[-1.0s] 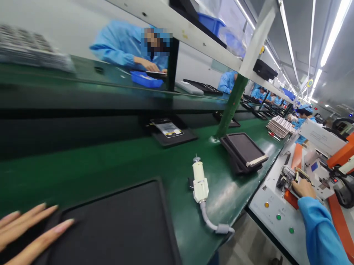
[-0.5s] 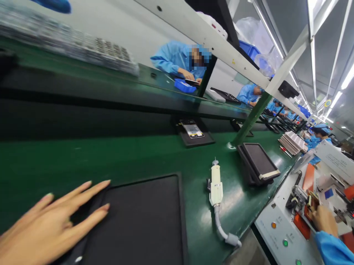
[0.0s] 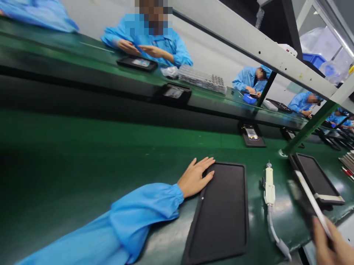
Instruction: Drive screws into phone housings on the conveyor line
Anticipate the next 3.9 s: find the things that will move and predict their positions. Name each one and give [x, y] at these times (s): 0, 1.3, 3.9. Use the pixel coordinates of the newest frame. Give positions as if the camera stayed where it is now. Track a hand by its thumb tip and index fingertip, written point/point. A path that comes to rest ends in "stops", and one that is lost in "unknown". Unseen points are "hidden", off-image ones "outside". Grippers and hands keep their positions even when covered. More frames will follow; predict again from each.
white electric screwdriver: [269, 187] [269, 187] [270, 209]
left hand: [213, 172]/[216, 162] [209, 207]/[218, 181] [211, 200]/[220, 183]

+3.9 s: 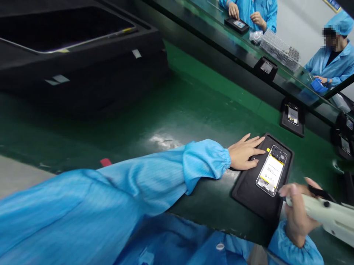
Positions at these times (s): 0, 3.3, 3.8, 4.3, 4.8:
white electric screwdriver: [329, 216] [298, 186] stops
black foam tray: hidden [281, 114] [270, 139] [258, 170] [259, 165]
open-backed smartphone: hidden [282, 109] [275, 128] [268, 150] [261, 143]
left hand: [256, 162]/[265, 153] [268, 133]/[268, 131] unknown

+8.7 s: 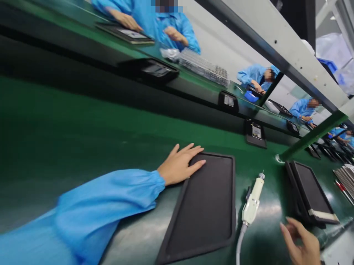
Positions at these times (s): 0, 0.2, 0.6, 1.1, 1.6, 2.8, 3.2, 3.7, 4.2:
black foam tray: [255, 134] [255, 134] [250, 132] [237, 145] [185, 217] [211, 227] stops
open-backed smartphone: [256, 131] [256, 131] [251, 130] [240, 140] [196, 192] [227, 185] [244, 186] [229, 188] [229, 188]
left hand: [204, 160]/[203, 148] [198, 162]/[205, 151] [196, 163]/[204, 152] [200, 161]/[205, 152] [202, 156]/[205, 150] [195, 185]/[197, 169] [225, 182]/[229, 174] [236, 179]/[239, 177] [239, 196]/[240, 181]

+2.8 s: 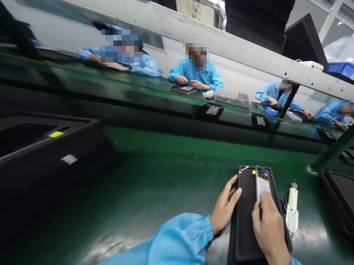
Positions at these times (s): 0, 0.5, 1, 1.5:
open-backed smartphone: [263, 188] [277, 188] [266, 190] [266, 190]
left hand: [239, 189]/[238, 177] [262, 185]/[263, 180] [270, 184]/[272, 183] [275, 197]/[273, 186]
right hand: [258, 206]/[259, 193] [278, 202]/[278, 190] [278, 222]/[278, 202] [271, 215]/[278, 199]

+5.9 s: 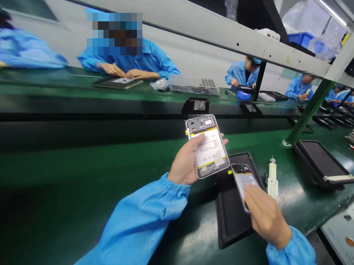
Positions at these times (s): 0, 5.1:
left hand: [208, 136]/[219, 131] [227, 179]/[227, 165]

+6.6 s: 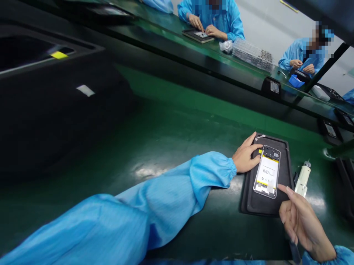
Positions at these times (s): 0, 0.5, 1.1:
open-backed smartphone: [268, 172] [272, 170] [277, 168]
left hand: [258, 157]/[263, 146] [257, 157]/[262, 143] [258, 154]/[259, 138]

